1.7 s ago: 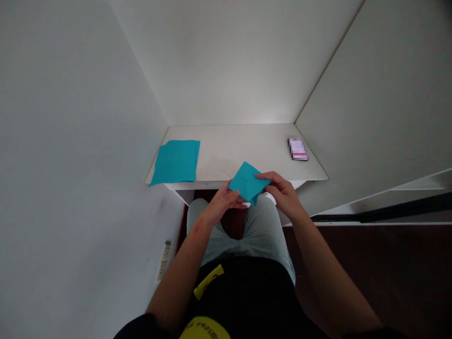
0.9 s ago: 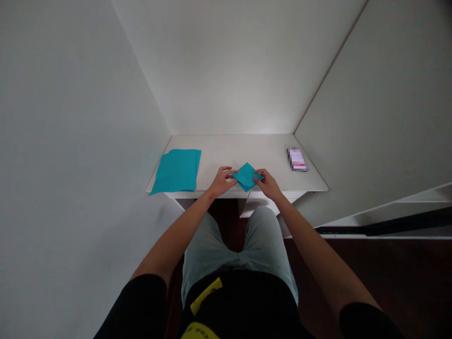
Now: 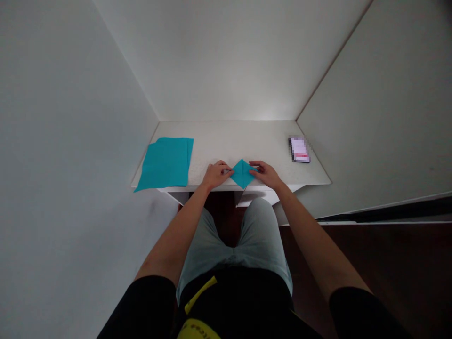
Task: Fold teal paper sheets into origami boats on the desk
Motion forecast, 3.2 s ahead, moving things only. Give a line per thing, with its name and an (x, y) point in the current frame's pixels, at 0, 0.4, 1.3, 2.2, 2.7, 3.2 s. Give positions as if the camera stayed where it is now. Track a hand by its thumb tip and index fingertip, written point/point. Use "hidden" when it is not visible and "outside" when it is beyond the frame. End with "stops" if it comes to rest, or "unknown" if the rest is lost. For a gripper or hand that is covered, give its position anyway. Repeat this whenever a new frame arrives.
teal origami paper boat: (243, 173) (241, 174) (239, 169) (238, 170) (241, 163) (243, 164)
left hand: (233, 172)/(232, 172) (233, 171)/(230, 170) (234, 168)/(230, 168) (232, 164)/(228, 172) (230, 162)/(232, 164) (235, 170)/(235, 165)
right hand: (249, 173)/(249, 165) (249, 171)/(247, 164) (248, 172)/(246, 162) (248, 169)/(248, 168) (253, 161)/(252, 161) (250, 165)/(252, 161)

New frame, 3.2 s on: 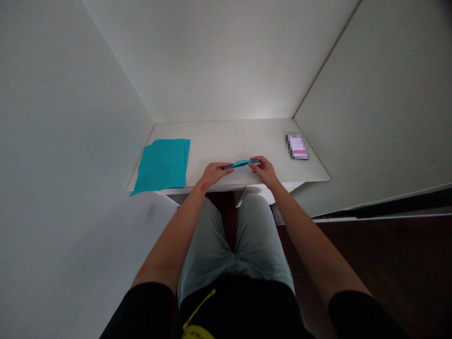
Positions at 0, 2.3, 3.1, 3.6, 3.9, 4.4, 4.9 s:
teal origami paper boat: (241, 163) (233, 167) (236, 172) (239, 163) (238, 157) (237, 164) (242, 171)
left hand: (233, 169)/(233, 165) (232, 168)/(230, 167) (232, 166)/(231, 168) (226, 160)/(224, 160) (222, 156)/(218, 159) (230, 164)/(225, 159) (236, 176)/(239, 164)
right hand: (248, 164)/(250, 160) (239, 171)/(241, 172) (242, 168)/(244, 173) (250, 159)/(252, 163) (256, 156)/(258, 159) (252, 158)/(256, 161) (250, 162)/(254, 164)

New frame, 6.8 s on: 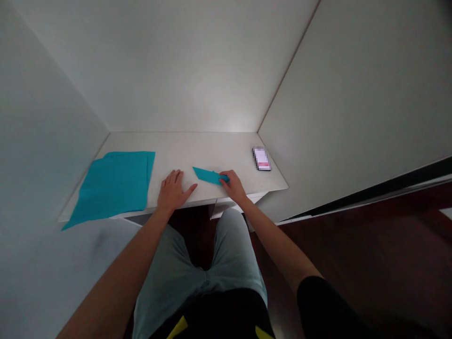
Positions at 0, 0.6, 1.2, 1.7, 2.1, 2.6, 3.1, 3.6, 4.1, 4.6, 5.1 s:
teal origami paper boat: (210, 176) (245, 147) stops
teal paper sheet: (113, 185) (113, 185) (113, 185) (113, 185) (115, 191) (166, 193) (182, 188) (193, 177) (193, 178) (194, 177) (191, 181)
left hand: (194, 184)/(183, 172) (194, 184)/(184, 173) (196, 185)/(186, 171) (131, 210)/(132, 201) (99, 180)/(100, 179) (136, 218)/(137, 218) (168, 206)/(169, 205) (193, 189)/(194, 180) (203, 181)/(200, 169) (181, 173)/(174, 162) (188, 184)/(186, 171)
right hand: (222, 179)/(220, 175) (253, 151)/(252, 149) (213, 178)/(216, 176) (214, 177)/(218, 176) (214, 176)/(218, 175) (215, 177)/(216, 170) (210, 197)/(201, 183) (210, 182)/(214, 169) (210, 182)/(205, 179) (210, 182)/(206, 178) (205, 200)/(202, 185)

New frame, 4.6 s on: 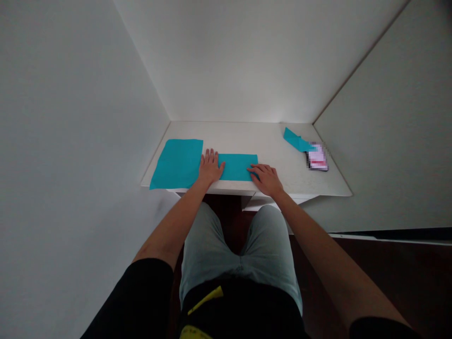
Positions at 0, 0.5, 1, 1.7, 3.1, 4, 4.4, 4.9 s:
teal paper sheet: (236, 167) (233, 170) (235, 172) (241, 173) (245, 172) (246, 170) (244, 170) (244, 185)
left hand: (225, 162)/(218, 150) (230, 173)/(228, 161) (230, 174)/(231, 164) (239, 183)/(239, 168) (238, 186)/(241, 175) (231, 168)/(229, 168) (247, 177)/(241, 170) (235, 181)/(247, 183)
right hand: (252, 174)/(247, 170) (245, 191)/(243, 176) (247, 189)/(242, 178) (245, 177)/(252, 161) (256, 172)/(255, 165) stops

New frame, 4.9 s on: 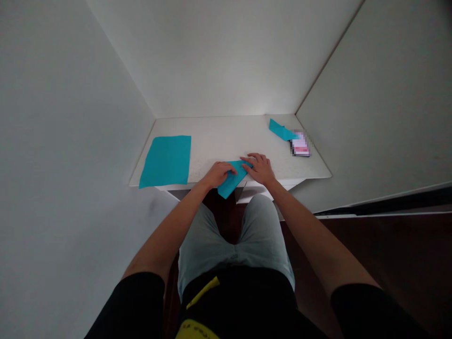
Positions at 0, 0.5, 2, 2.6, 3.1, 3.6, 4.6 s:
teal paper sheet: (234, 177) (234, 172) (229, 168) (229, 167) (233, 168) (232, 169) (223, 167)
left hand: (226, 173)/(237, 175) (232, 184)/(230, 172) (221, 182)/(218, 166) (215, 168)/(212, 173) (216, 170)/(216, 167) (214, 170)/(216, 161) (243, 176)/(243, 176)
right hand: (243, 165)/(241, 159) (240, 169)/(244, 164) (241, 169)/(241, 160) (245, 168)/(245, 168) (250, 165)/(249, 161) (251, 163)/(252, 163) (249, 168)/(249, 162)

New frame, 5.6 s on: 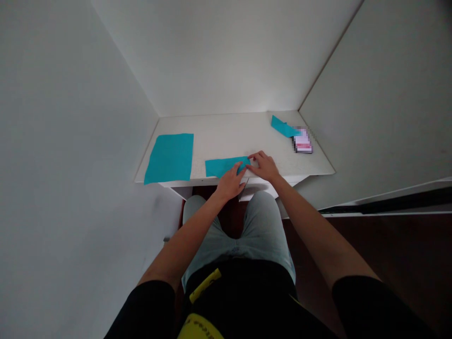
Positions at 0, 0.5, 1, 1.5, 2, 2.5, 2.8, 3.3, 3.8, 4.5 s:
teal paper sheet: (226, 167) (233, 167) (234, 169) (235, 169) (235, 169) (236, 174) (235, 175) (232, 173) (237, 175) (235, 164)
left hand: (245, 183)/(247, 169) (215, 181)/(219, 171) (215, 177)/(218, 174) (218, 172)/(217, 164) (218, 172)/(213, 162) (216, 176)/(223, 172) (219, 185)/(224, 171) (221, 181)/(225, 171) (221, 175)/(223, 173) (221, 173)/(224, 167)
right hand: (247, 164)/(248, 158) (251, 158)/(250, 159) (251, 158)/(251, 159) (248, 162)/(249, 160) (247, 164)/(248, 150) (251, 166)/(248, 164) (250, 162)/(249, 165) (232, 184)/(229, 167) (247, 177)/(247, 170) (250, 167)/(249, 167)

